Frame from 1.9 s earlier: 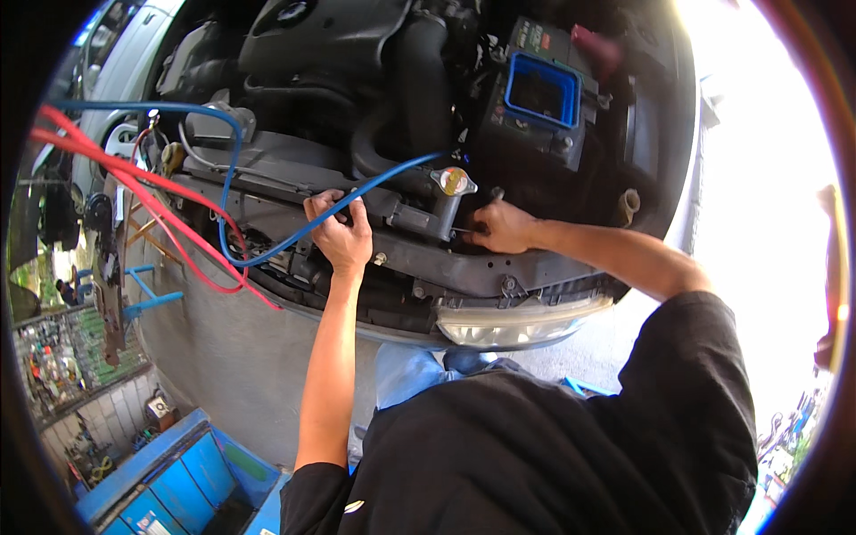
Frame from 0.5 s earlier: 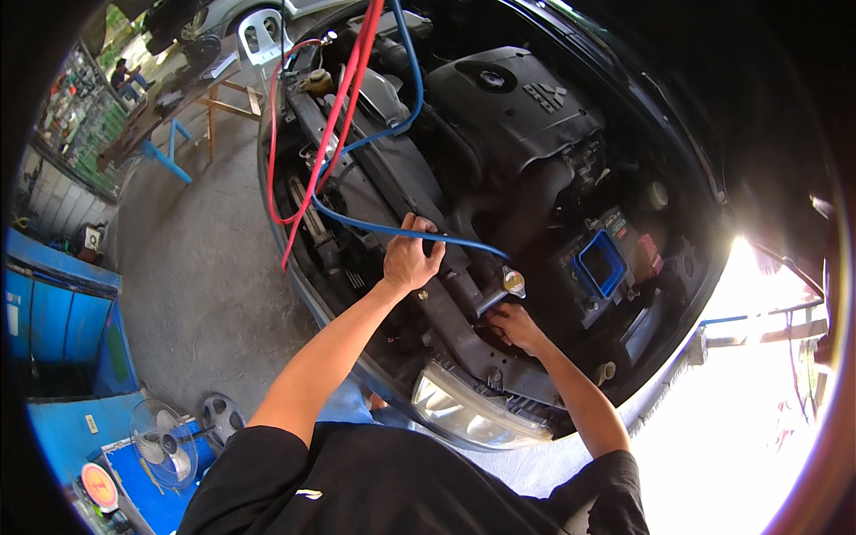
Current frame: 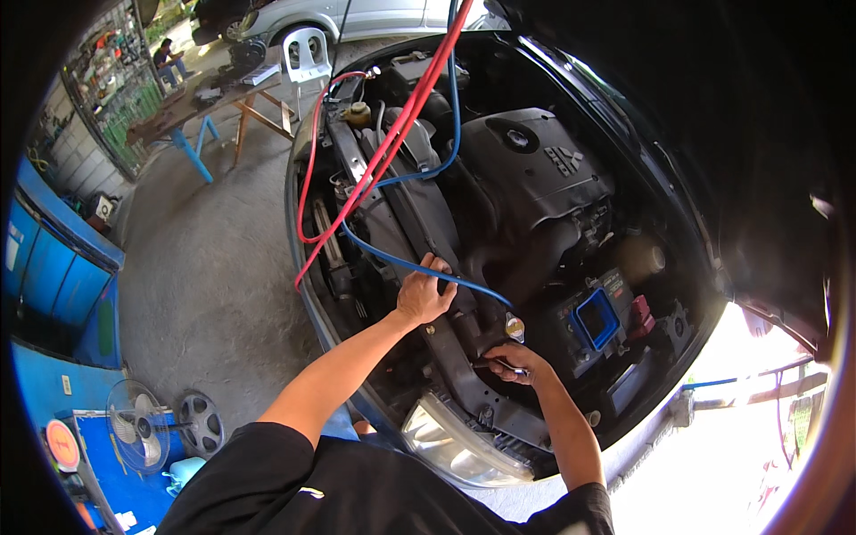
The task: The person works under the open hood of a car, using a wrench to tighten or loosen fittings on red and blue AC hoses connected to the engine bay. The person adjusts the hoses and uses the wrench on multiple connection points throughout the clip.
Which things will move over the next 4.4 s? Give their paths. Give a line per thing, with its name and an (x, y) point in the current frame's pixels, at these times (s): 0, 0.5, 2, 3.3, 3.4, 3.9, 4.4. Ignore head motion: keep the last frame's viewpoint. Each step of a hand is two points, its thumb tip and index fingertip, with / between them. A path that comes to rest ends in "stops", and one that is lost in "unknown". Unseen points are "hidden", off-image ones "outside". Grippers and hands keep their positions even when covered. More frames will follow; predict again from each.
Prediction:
metal ratchet wrench: (510, 366) (490, 368) (507, 368) (489, 372) (493, 368) (510, 369) (492, 372)
right hand: (487, 352)/(495, 363) (480, 360)/(481, 366) (485, 358)/(492, 364) (481, 365)/(478, 364) (488, 357)/(486, 359) (485, 354)/(496, 363) (483, 370)/(478, 358)

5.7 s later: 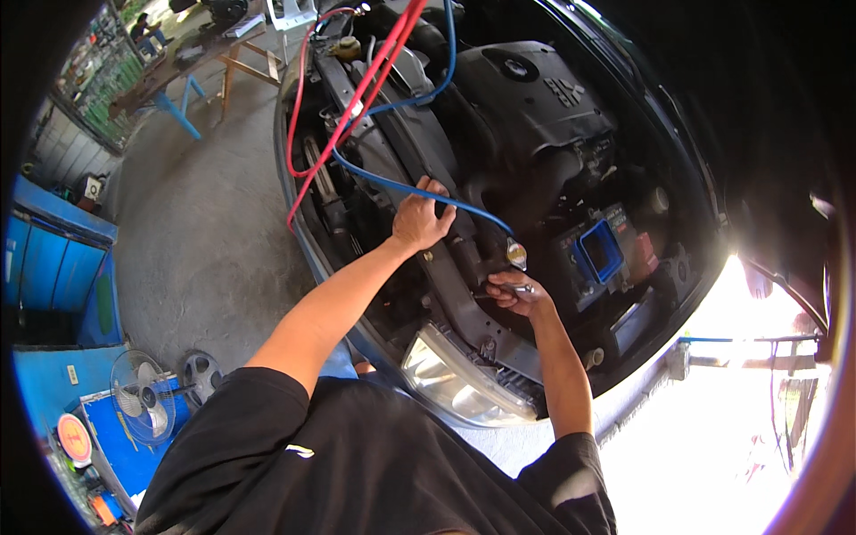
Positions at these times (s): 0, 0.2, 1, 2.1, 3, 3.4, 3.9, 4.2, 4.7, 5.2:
metal ratchet wrench: (512, 290) (515, 299) (505, 309) (504, 307) (512, 298) (514, 291) (499, 307) (512, 300) (518, 290) (506, 310)
right hand: (491, 274)/(500, 284) (489, 282)/(494, 290) (484, 295)/(483, 297) (482, 292)/(481, 298) (488, 281)/(488, 288) (494, 275)/(495, 282) (487, 297)/(485, 286) (488, 284)/(494, 289) (495, 277)/(502, 284) (486, 295)/(483, 287)

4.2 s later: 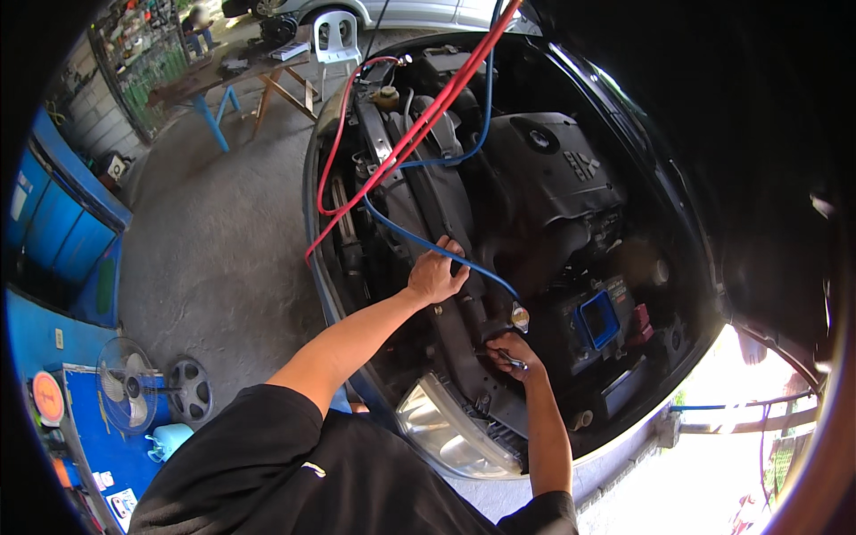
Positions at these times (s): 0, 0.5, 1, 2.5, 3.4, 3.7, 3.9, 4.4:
right hand: (489, 343)/(494, 348) (496, 337)/(502, 344) (485, 353)/(483, 345) (485, 334)/(488, 318) (486, 339)/(481, 329) (489, 338)/(485, 326) (489, 342)/(483, 334) (479, 332)/(473, 327)

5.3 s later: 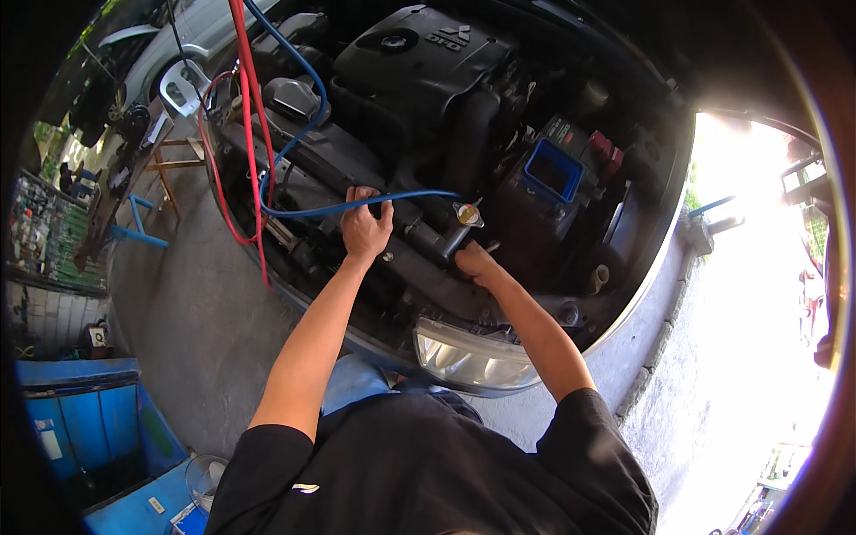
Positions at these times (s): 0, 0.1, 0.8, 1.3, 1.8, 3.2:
metal ratchet wrench: (488, 249) (489, 249) (490, 249) (490, 248) (483, 244) (243, 288)
left hand: (387, 200)/(375, 195) (387, 200)/(375, 195) (387, 199)/(375, 194) (385, 199)/(374, 196) (386, 201)/(374, 195) (243, 353)/(242, 348)
right hand: (458, 257)/(454, 262) (458, 256)/(454, 257) (456, 257)/(451, 255) (455, 254)/(451, 250) (482, 244)/(488, 241) (249, 295)/(247, 284)

